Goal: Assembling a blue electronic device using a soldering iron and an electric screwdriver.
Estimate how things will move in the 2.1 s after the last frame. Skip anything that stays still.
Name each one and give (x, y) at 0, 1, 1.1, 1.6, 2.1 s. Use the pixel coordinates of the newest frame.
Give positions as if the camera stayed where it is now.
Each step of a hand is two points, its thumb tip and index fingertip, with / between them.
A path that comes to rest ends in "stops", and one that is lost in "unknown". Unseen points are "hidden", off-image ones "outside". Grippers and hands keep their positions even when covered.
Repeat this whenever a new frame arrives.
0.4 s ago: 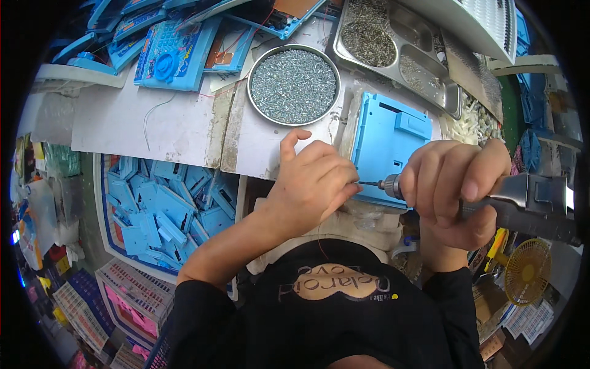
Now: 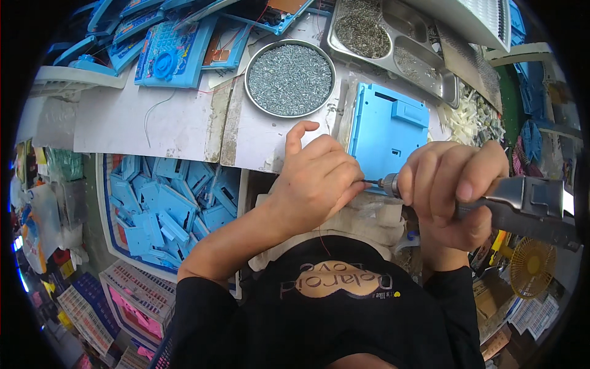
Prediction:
gray electric screwdriver: (500, 205) (527, 183) (518, 168) (508, 191) (541, 142)
blue plastic device: (389, 137) (389, 137) (389, 137) (389, 137) (199, 147)
left hand: (353, 188)/(356, 178) (385, 173)/(402, 148) (385, 173)/(401, 149) (388, 167)/(401, 144) (169, 157)/(141, 148)
right hand: (484, 224)/(463, 181) (508, 163)/(503, 147) (496, 147)/(493, 137) (475, 172)/(472, 167) (529, 127)/(527, 98)

